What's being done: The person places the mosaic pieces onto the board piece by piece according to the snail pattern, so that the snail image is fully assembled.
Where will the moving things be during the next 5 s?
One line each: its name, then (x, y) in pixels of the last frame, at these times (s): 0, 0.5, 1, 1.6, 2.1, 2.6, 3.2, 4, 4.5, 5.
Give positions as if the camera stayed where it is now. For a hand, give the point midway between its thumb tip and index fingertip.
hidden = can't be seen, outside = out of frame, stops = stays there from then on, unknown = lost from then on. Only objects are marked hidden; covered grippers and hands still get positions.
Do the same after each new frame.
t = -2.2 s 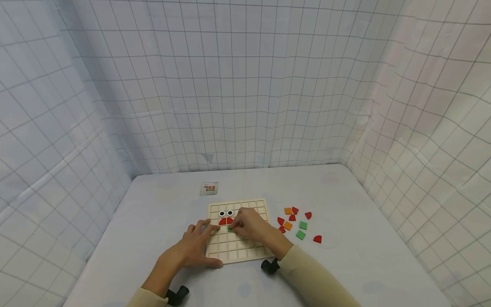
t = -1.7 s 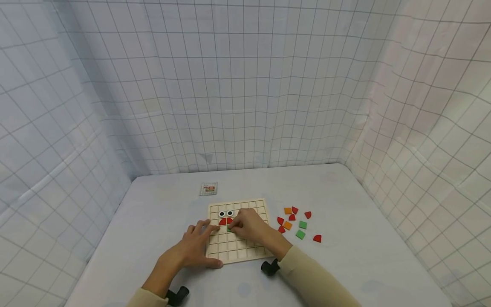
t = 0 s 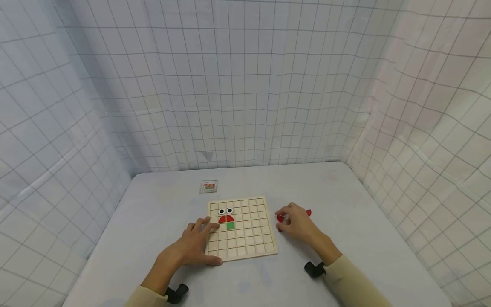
red quarter-circle tile: (280, 218) (280, 217) (280, 218) (279, 216) (275, 216) (263, 218) (240, 226) (230, 234) stops
right hand: (269, 221) (270, 219) (270, 219) (270, 219) (266, 217) (253, 219) (232, 228) (223, 237) stops

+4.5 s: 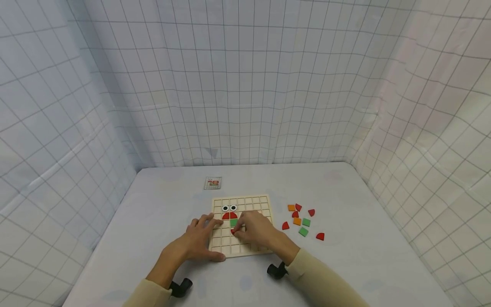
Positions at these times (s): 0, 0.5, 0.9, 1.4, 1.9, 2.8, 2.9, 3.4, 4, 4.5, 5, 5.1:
right hand: (226, 234) (227, 232) (226, 232) (236, 227) (256, 219) (288, 208) (289, 208) (288, 209) (289, 209) (292, 207) (284, 205) (281, 205)

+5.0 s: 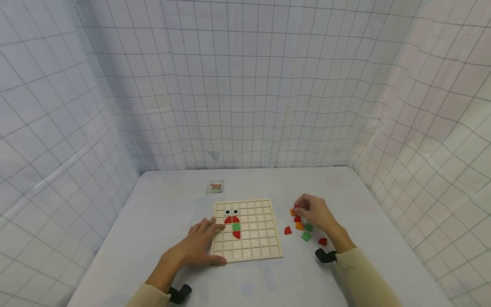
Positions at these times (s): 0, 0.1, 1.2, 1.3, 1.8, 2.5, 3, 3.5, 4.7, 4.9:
red quarter-circle tile: (296, 207) (293, 208) (256, 212) (253, 213) (244, 218) stops
right hand: (287, 209) (283, 209) (248, 211) (245, 212) (236, 216) (236, 218) (236, 218) (241, 213) (289, 220) (289, 221)

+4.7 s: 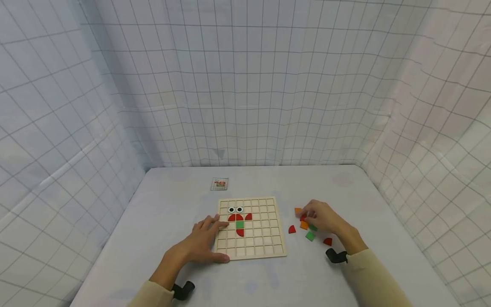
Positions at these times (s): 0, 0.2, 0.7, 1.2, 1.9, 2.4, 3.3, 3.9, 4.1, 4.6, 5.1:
red quarter-circle tile: (303, 218) (303, 218) (304, 217) (300, 214) (289, 214) (279, 218) (253, 226) (249, 227) stops
right hand: (293, 219) (294, 220) (294, 220) (292, 216) (281, 215) (272, 219) (246, 228) (242, 229) stops

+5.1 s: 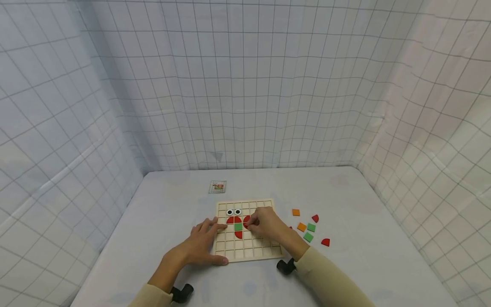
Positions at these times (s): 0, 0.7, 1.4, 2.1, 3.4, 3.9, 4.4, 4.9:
orange square tile: (296, 212) (296, 212) (296, 212) (296, 212) (296, 213) (295, 215) (284, 218) (269, 218)
right hand: (240, 227) (241, 227) (256, 221) (282, 212) (288, 215) (287, 216) (276, 218) (260, 218)

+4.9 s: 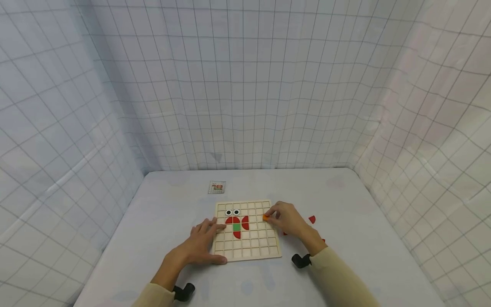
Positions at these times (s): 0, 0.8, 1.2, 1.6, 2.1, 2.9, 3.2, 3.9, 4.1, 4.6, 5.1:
orange square tile: (266, 218) (254, 219) stops
right hand: (258, 219) (246, 220) (245, 219) (245, 220) (248, 219) (275, 224) (283, 228) (287, 229) (287, 229) (287, 228) (282, 225)

